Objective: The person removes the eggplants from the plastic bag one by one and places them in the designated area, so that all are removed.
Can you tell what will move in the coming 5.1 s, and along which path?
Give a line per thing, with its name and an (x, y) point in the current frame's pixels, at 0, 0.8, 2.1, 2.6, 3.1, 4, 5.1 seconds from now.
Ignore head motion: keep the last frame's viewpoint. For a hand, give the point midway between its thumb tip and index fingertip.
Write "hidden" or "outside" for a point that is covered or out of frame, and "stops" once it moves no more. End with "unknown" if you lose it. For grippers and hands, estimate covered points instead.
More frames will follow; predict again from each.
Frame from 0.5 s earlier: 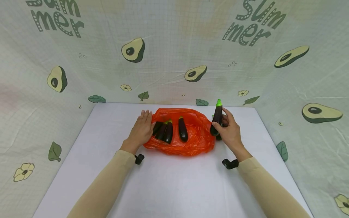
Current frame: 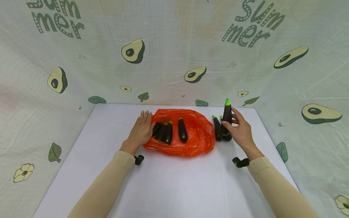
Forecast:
dark purple eggplant with green stem: (226, 119) (237, 122) (235, 127) (234, 128) (233, 129) stops
right hand: (231, 115) (241, 117) (238, 122) stops

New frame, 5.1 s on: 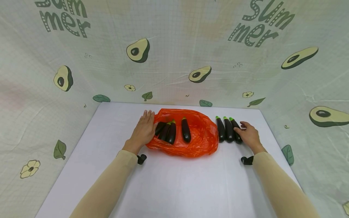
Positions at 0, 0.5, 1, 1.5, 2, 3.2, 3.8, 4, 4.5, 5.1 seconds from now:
dark purple eggplant with green stem: (186, 130) (186, 130) (186, 130) (186, 130) (186, 130) (186, 130) (187, 130) (187, 128) (189, 127) (195, 124)
right hand: (242, 126) (240, 122) (226, 118) (207, 118) (186, 123) (187, 130) (188, 129) (188, 128) (190, 126) (196, 123)

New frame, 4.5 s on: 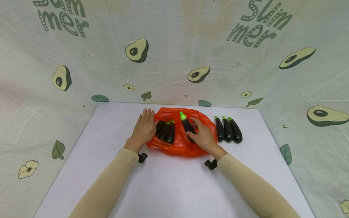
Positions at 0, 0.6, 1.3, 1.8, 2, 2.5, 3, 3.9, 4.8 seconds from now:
dark purple eggplant with green stem: (188, 127) (194, 124) (200, 123) (211, 121) (215, 121) (229, 119) (245, 120) (247, 128) (244, 130)
right hand: (189, 126) (195, 123) (203, 121) (215, 117) (219, 116) (235, 114) (250, 114) (252, 122) (249, 124)

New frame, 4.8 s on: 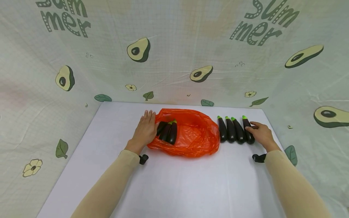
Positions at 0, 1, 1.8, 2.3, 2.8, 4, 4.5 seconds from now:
right hand: (253, 125) (254, 126) (254, 124) (253, 125) (253, 124) (208, 115) (182, 122)

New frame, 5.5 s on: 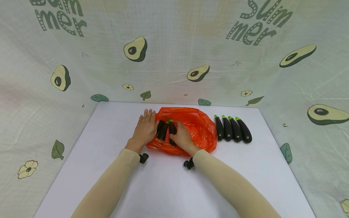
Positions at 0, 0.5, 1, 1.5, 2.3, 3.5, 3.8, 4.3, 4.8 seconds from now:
dark purple eggplant with green stem: (173, 132) (181, 132) (182, 129) (190, 126) (211, 126) (231, 153) (231, 156) stops
right hand: (173, 129) (181, 129) (184, 128) (192, 123) (215, 124) (233, 149) (232, 152) stops

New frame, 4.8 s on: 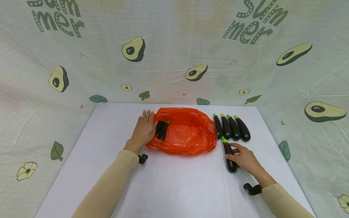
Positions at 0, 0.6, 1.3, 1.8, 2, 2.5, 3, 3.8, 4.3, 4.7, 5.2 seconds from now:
dark purple eggplant with green stem: (164, 130) (164, 130) (164, 130) (164, 130) (164, 130) (164, 130) (164, 130) (165, 130) (174, 130) stops
right hand: (231, 152) (231, 152) (231, 141) (217, 127) (208, 124) (181, 123) (168, 125) (165, 128) (175, 127) (176, 126) (177, 130)

